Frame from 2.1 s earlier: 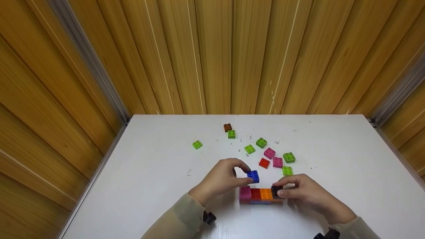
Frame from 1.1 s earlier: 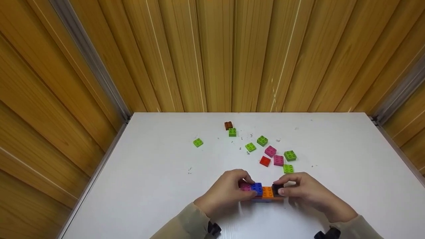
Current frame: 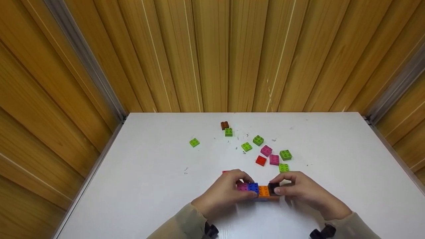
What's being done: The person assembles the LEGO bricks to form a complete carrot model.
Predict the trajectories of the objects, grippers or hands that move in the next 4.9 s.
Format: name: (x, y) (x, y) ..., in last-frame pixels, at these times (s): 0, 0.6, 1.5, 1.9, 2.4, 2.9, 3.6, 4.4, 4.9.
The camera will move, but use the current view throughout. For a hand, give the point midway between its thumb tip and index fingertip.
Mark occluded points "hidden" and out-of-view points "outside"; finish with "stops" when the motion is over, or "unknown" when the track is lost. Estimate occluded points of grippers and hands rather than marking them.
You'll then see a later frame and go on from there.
lime green LEGO brick: (286, 155) (286, 155) (286, 154) (286, 153) (280, 162) (268, 176) (264, 185) (263, 188) (263, 189)
right hand: (276, 189) (293, 156) (289, 156) (290, 155) (283, 165) (273, 178) (269, 187) (266, 191) (265, 191)

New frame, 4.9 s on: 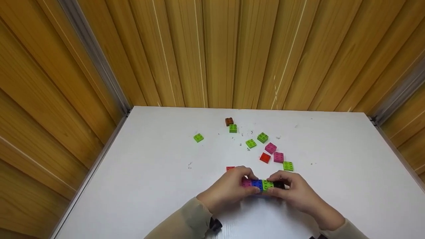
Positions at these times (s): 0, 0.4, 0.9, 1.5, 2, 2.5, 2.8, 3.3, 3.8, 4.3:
lime green LEGO brick: (233, 128) (233, 128) (233, 128) (233, 128) (235, 129) (233, 130) (231, 130) (238, 144) (245, 164) (252, 178)
left hand: (262, 189) (258, 176) (237, 136) (234, 130) (236, 132) (236, 133) (235, 134) (242, 147) (249, 167) (256, 182)

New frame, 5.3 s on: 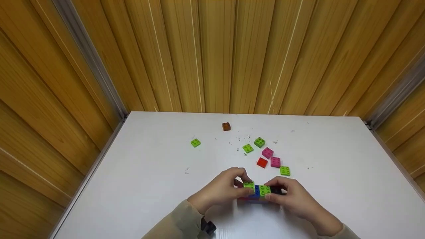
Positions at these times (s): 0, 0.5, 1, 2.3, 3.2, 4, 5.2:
pink LEGO brick: (276, 162) (276, 162) (276, 162) (277, 159) (278, 173) (273, 187) (272, 189)
right hand: (268, 194) (267, 194) (279, 167) (280, 162) (281, 173) (276, 188) (274, 191)

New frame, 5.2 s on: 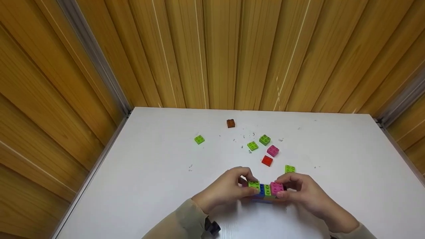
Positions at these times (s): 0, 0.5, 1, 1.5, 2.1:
left hand: (260, 191) (259, 181) (240, 140) (231, 125) (233, 126)

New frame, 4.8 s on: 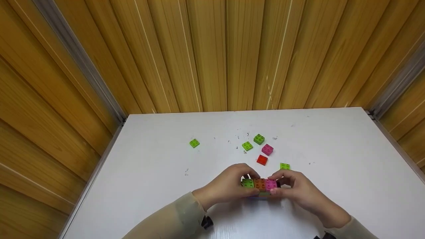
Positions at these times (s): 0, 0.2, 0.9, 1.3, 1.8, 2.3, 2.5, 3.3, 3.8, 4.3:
left hand: (263, 188) (264, 189) (266, 189) (265, 189) (263, 178) (259, 149) (258, 143) (261, 140) (261, 140) (257, 143)

